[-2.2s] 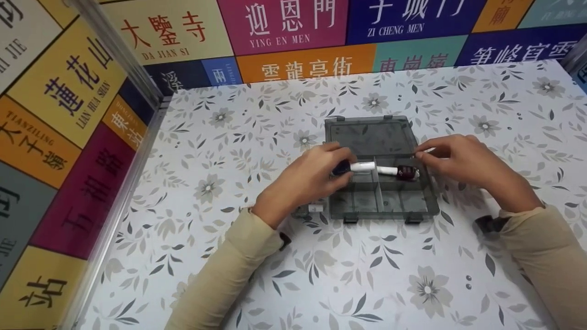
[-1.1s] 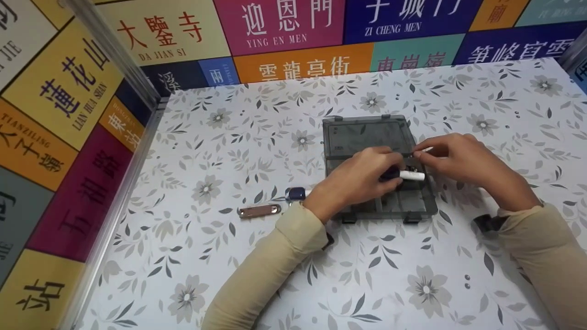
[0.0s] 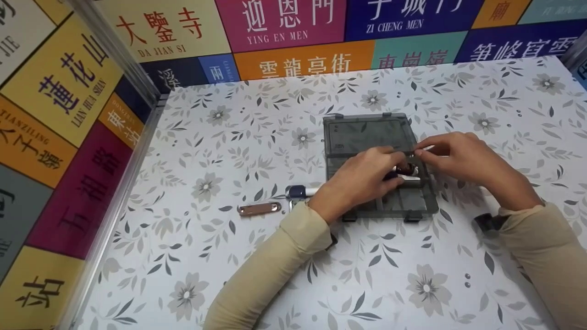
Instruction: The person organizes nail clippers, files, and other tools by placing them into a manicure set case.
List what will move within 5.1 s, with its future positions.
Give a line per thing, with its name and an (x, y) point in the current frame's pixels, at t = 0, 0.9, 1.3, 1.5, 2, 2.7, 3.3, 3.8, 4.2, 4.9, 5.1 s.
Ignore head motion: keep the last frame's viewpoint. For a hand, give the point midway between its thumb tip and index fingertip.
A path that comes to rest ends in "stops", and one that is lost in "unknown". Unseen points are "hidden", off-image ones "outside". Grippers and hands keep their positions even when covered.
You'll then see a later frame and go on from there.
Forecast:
brown and silver nail clipper: (260, 209) (260, 209) (260, 209) (260, 209) (260, 209) (260, 209) (260, 209) (259, 209) (259, 204) (273, 190) (282, 186)
left hand: (409, 170) (388, 170) (367, 172) (357, 171) (332, 174) (310, 186) (285, 197) (277, 205) (278, 202) (291, 187) (298, 184)

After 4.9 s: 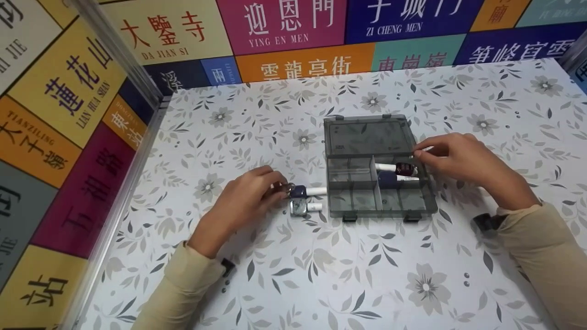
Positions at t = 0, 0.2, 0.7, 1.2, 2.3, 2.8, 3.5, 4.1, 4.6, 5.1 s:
brown and silver nail clipper: (274, 190) (284, 185) (309, 179) (334, 176) (360, 182) (360, 190) (355, 194) stops
left hand: (292, 188) (299, 184) (324, 178) (346, 175) (369, 183) (371, 188) (362, 180) (351, 180) (334, 180) (318, 179)

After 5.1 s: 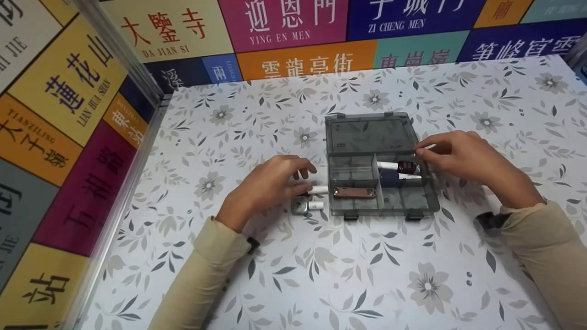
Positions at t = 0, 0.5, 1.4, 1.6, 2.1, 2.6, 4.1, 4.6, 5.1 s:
dark blue nail polish bottle with white cap: (311, 190) (310, 189) (309, 185) (309, 183) (308, 177) (311, 173) (351, 177) (373, 181) (394, 183)
left hand: (319, 177) (318, 186) (316, 184) (316, 184) (314, 178) (315, 174) (355, 174) (378, 179) (399, 181)

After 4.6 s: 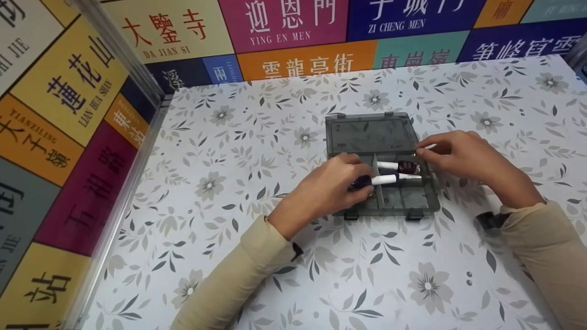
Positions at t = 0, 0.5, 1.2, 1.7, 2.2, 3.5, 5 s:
dark blue nail polish bottle with white cap: (373, 181) (394, 183) (410, 187) (405, 195) stops
left hand: (378, 178) (399, 181) (413, 186) (406, 180) (399, 178) (344, 181) (318, 205)

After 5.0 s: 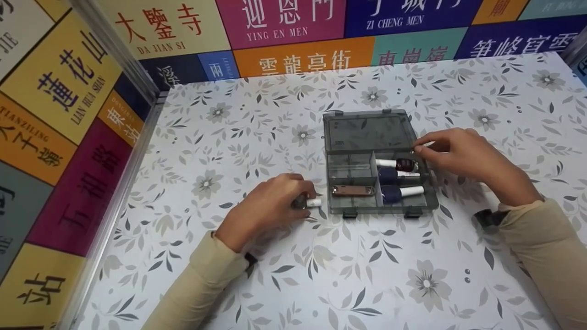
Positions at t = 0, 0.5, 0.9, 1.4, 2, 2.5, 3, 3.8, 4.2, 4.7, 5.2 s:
clear nail polish bottle with white cap: (305, 203) (306, 193) (307, 188) (317, 181) (339, 176) (359, 180) (385, 183) (407, 189) (410, 194) stops
left hand: (317, 203) (317, 191) (318, 186) (329, 176) (351, 174) (370, 178) (394, 182) (418, 190) (420, 194) stops

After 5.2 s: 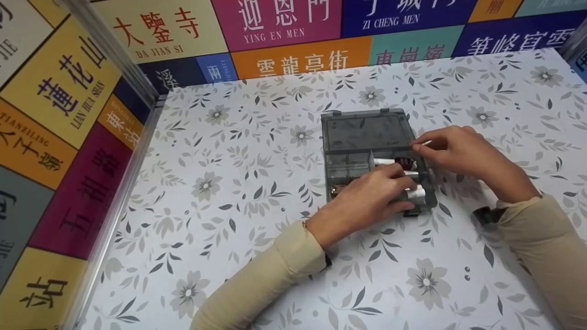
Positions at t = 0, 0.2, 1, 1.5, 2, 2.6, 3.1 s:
left hand: (419, 194) (421, 195) (401, 173) (377, 163) (346, 150) (326, 143) (309, 139)

